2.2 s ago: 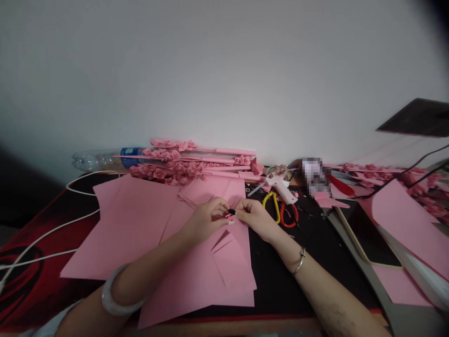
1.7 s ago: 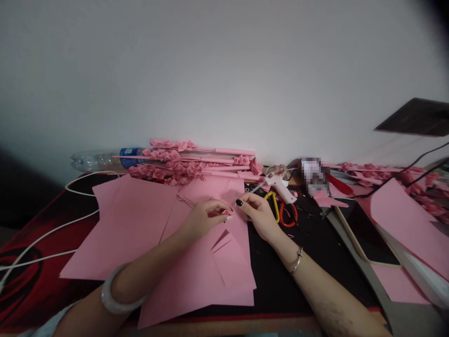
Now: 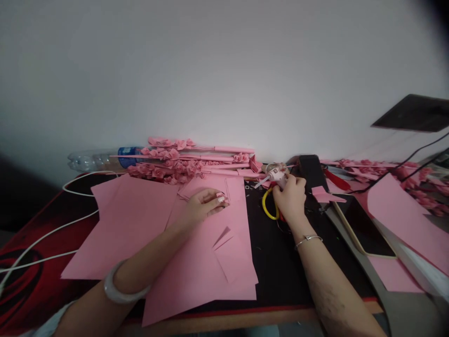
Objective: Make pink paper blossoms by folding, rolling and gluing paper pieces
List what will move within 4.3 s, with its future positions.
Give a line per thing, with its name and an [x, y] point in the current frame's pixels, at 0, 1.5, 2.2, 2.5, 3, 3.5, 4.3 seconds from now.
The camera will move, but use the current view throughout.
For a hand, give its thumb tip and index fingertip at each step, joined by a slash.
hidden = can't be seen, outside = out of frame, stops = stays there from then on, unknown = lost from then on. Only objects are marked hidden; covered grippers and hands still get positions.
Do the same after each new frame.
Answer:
small pink paper blossom: [222, 198] [221, 199] [221, 200] [221, 200] [218, 198] [221, 201] [226, 208]
white hot glue gun: [279, 177] [254, 195] [254, 195] [253, 196] [257, 191] [274, 175] [276, 179]
left hand: [225, 197]/[221, 196] [225, 204]/[222, 198] [224, 205]/[222, 200] [224, 204]/[222, 201] [222, 202]/[220, 198] [225, 204]/[223, 201] [229, 211]/[227, 202]
right hand: [277, 186]/[285, 176] [248, 207]/[251, 203] [249, 205]/[252, 204] [249, 204]/[250, 203] [253, 196]/[254, 197] [274, 186]/[279, 170] [236, 210]/[229, 205]

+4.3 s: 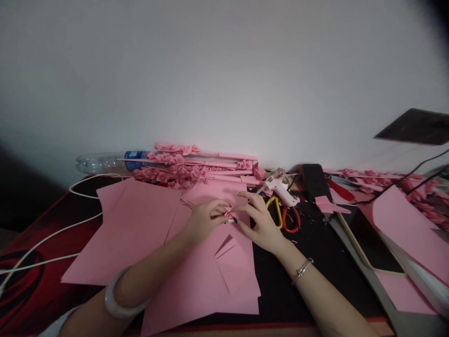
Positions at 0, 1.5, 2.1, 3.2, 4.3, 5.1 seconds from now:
left hand: [231, 218]/[230, 209] [228, 208]/[231, 210] [228, 212]/[232, 212] [230, 213]/[233, 213] [227, 211]/[226, 218] [227, 208]/[227, 215]

